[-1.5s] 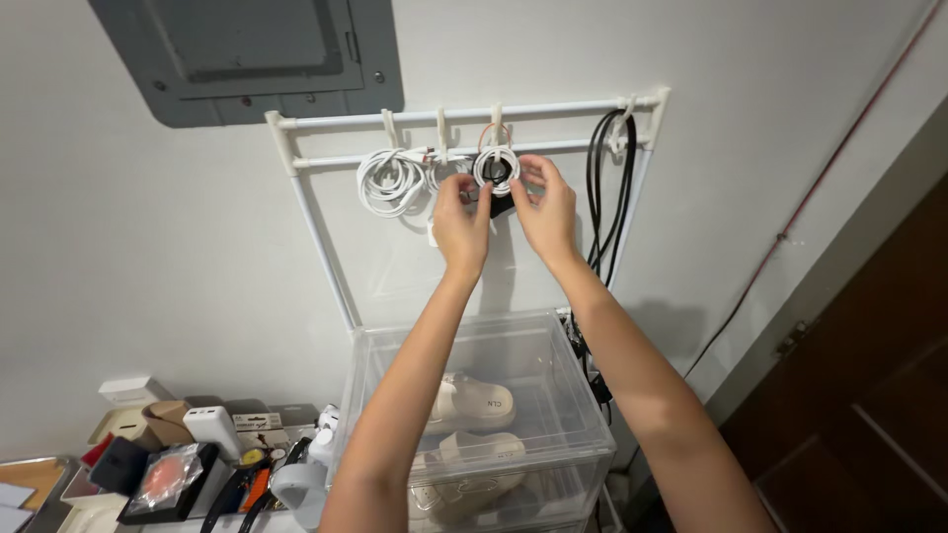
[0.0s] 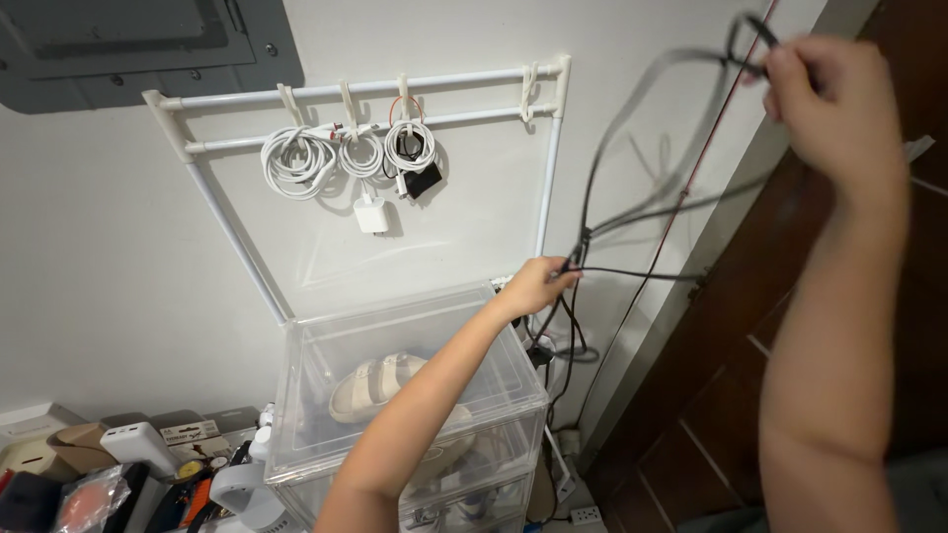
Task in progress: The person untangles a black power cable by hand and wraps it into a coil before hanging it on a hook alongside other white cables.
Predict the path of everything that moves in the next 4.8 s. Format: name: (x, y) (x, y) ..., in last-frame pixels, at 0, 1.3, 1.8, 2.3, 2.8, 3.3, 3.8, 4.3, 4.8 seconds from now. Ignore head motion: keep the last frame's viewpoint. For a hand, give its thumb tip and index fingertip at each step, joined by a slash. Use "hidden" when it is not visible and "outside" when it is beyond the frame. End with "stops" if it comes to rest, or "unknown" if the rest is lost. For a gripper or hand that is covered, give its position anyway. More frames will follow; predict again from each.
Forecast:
black power cable: (607, 230) (629, 318) (700, 296) (601, 406) (608, 467) (636, 410) (599, 413) (590, 465) (539, 483)
left hand: (577, 277)/(576, 282) (607, 402)/(581, 336) (638, 410)/(651, 374) (584, 391)/(584, 374) (630, 426)/(649, 389) (567, 474)/(569, 468) (508, 444)/(523, 451) (562, 465)/(588, 463) (483, 469)/(481, 492)
right hand: (788, 46)/(772, 80) (683, 266)/(669, 269) (800, 201)/(776, 227) (710, 425)/(705, 418) (633, 446)/(614, 413) (753, 377)/(741, 361) (707, 427)/(697, 420) (654, 459)/(625, 405) (793, 306)/(779, 317)

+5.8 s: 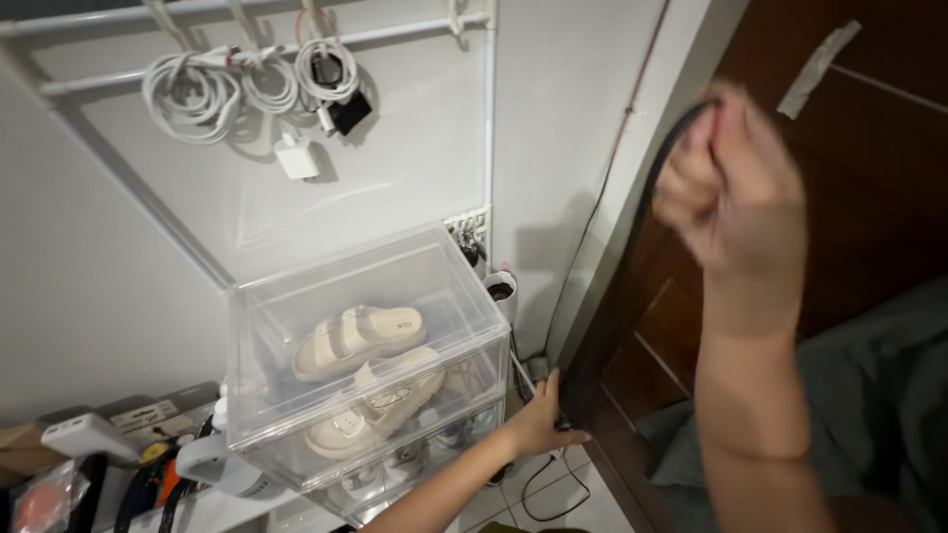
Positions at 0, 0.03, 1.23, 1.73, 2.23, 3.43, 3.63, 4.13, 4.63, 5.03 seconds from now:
black power cable: (585, 378) (582, 387) (570, 396) (580, 409) (565, 435) (548, 440) (548, 443) (530, 431) (544, 421) (567, 419)
left hand: (584, 438)/(556, 371) (584, 439)/(555, 374) (600, 298)/(574, 354) (599, 415)/(581, 364) (553, 389)/(541, 384) (530, 427)/(532, 442) (520, 421)/(524, 430) (512, 417)/(512, 424) (561, 398)/(558, 398) (592, 394)/(597, 389)
right hand: (729, 108)/(704, 159) (729, 83)/(705, 139) (628, 359)/(626, 317) (603, 393)/(612, 377) (592, 390)/(598, 385) (786, 240)/(762, 244) (917, 117)/(865, 143) (862, 126)/(847, 156) (670, 418)/(650, 389) (584, 403)/(575, 397)

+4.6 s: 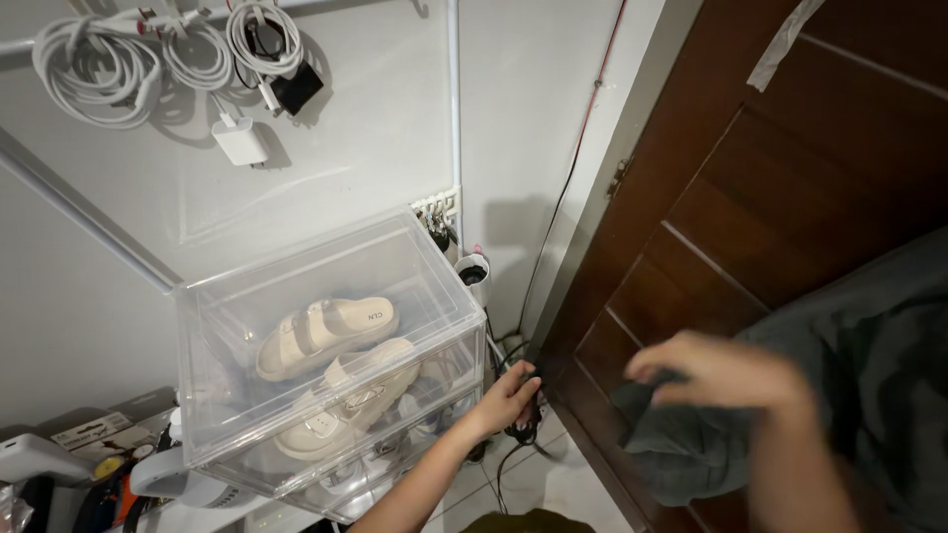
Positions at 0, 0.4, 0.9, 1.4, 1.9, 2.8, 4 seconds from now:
black power cable: (523, 407) (545, 405) (541, 358) (560, 360) (545, 357) (550, 401) (567, 367)
left hand: (538, 383)/(536, 382) (569, 379)/(574, 373) (540, 383)/(538, 367) (546, 360)/(550, 330) (530, 373)/(526, 361) (505, 434)/(510, 452) (572, 364)/(577, 356)
right hand: (647, 398)/(626, 370) (562, 387)/(553, 381) (583, 331)/(583, 345) (570, 370)/(558, 330) (577, 357)/(556, 315) (726, 179)/(695, 226) (577, 364)/(570, 338)

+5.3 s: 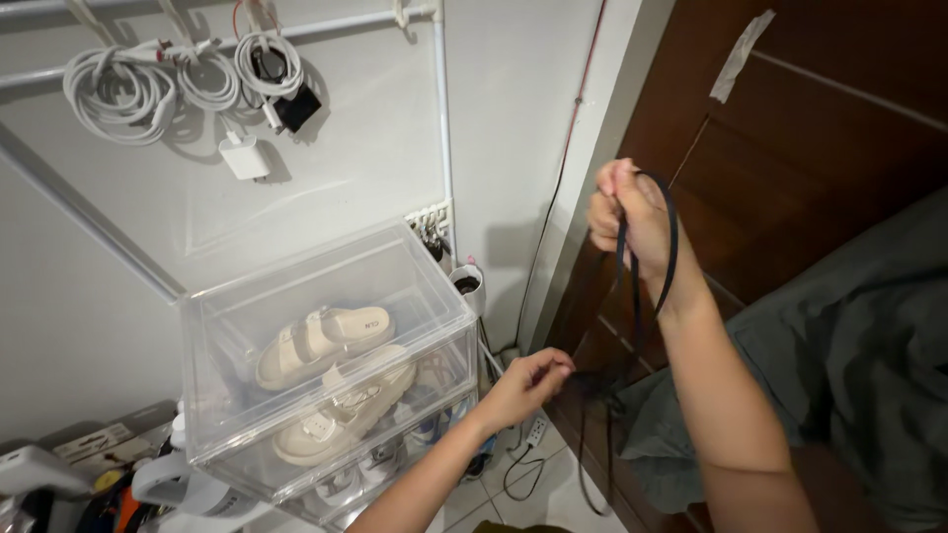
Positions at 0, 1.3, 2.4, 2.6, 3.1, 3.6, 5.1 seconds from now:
black power cable: (610, 363) (558, 350) (537, 381) (547, 364) (557, 352) (550, 361) (557, 378)
left hand: (570, 377)/(571, 369) (555, 338)/(538, 350) (553, 367)/(549, 344) (530, 348)/(525, 338) (546, 352)/(549, 327) (574, 303)/(587, 290) (544, 350)/(547, 358)
right hand: (625, 156)/(612, 196) (585, 344)/(585, 332) (776, 149)/(754, 169) (900, 127)/(847, 155) (727, 162)/(722, 181) (580, 376)/(570, 347) (579, 361)/(590, 344)

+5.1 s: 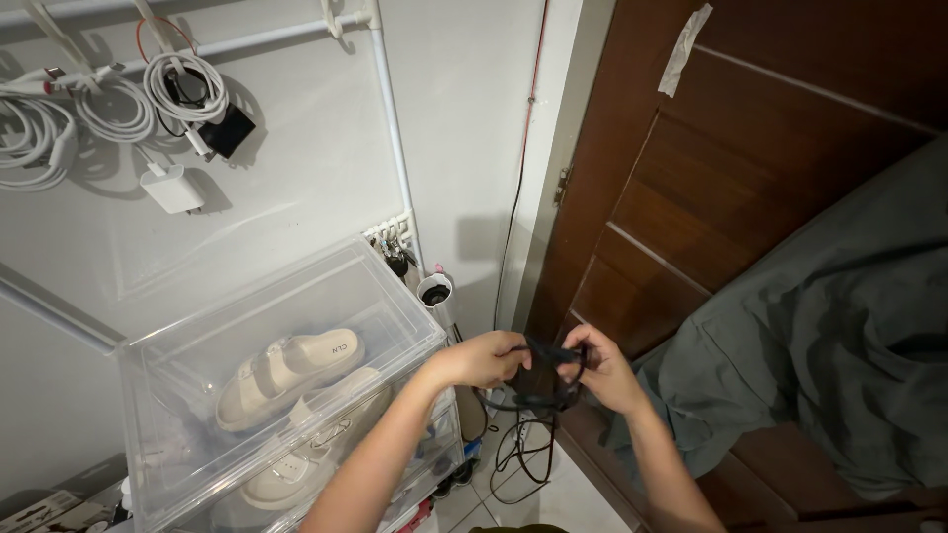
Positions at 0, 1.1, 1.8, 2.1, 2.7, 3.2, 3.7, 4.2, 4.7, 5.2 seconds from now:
black power cable: (536, 385) (517, 414) (468, 392) (467, 370) (457, 463) (425, 306) (426, 320) (304, 294) (422, 333) (319, 305)
left hand: (521, 357)/(525, 365) (503, 291)/(499, 273) (399, 308)/(408, 274) outside outside (344, 192)/(380, 191) (425, 340)/(446, 349) (131, 312)/(193, 312) (402, 339)/(424, 379) (169, 316)/(200, 338)
right hand: (557, 366)/(566, 347) (544, 373)/(544, 383) (546, 296)/(527, 309) (589, 294)/(580, 308) (548, 374)/(554, 384) (451, 328)/(443, 339) (453, 290)/(448, 304) (490, 347)/(490, 346) (479, 273)/(476, 295) (500, 365)/(494, 363)

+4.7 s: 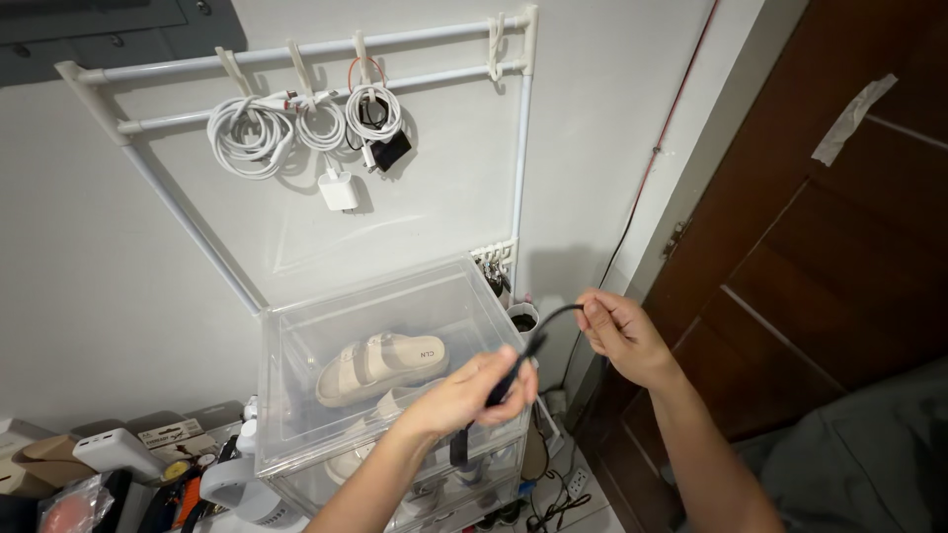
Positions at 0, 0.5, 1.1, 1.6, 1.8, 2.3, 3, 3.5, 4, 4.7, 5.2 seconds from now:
black power cable: (526, 352) (433, 306) (543, 380) (406, 303) (456, 291) (544, 354) (538, 315) (541, 322) (555, 337) (537, 295) (565, 320)
left hand: (512, 353)/(525, 396) (337, 289)/(358, 312) (535, 371)/(536, 413) (331, 277)/(368, 303) (505, 310)/(520, 295) (543, 347)/(529, 374) (570, 368)/(557, 343) (561, 374)/(551, 358) (553, 348)/(552, 340) (528, 307)/(525, 304) (589, 333)/(573, 333)
right hand: (589, 307)/(580, 328) (579, 404)/(574, 400) (602, 329)/(606, 355) (577, 411)/(579, 428) (565, 425)/(577, 440) (592, 346)/(597, 347) (617, 342)/(607, 354) (570, 393)/(594, 350) (554, 410)/(572, 388) (673, 359)/(661, 351) (667, 372)/(678, 338)

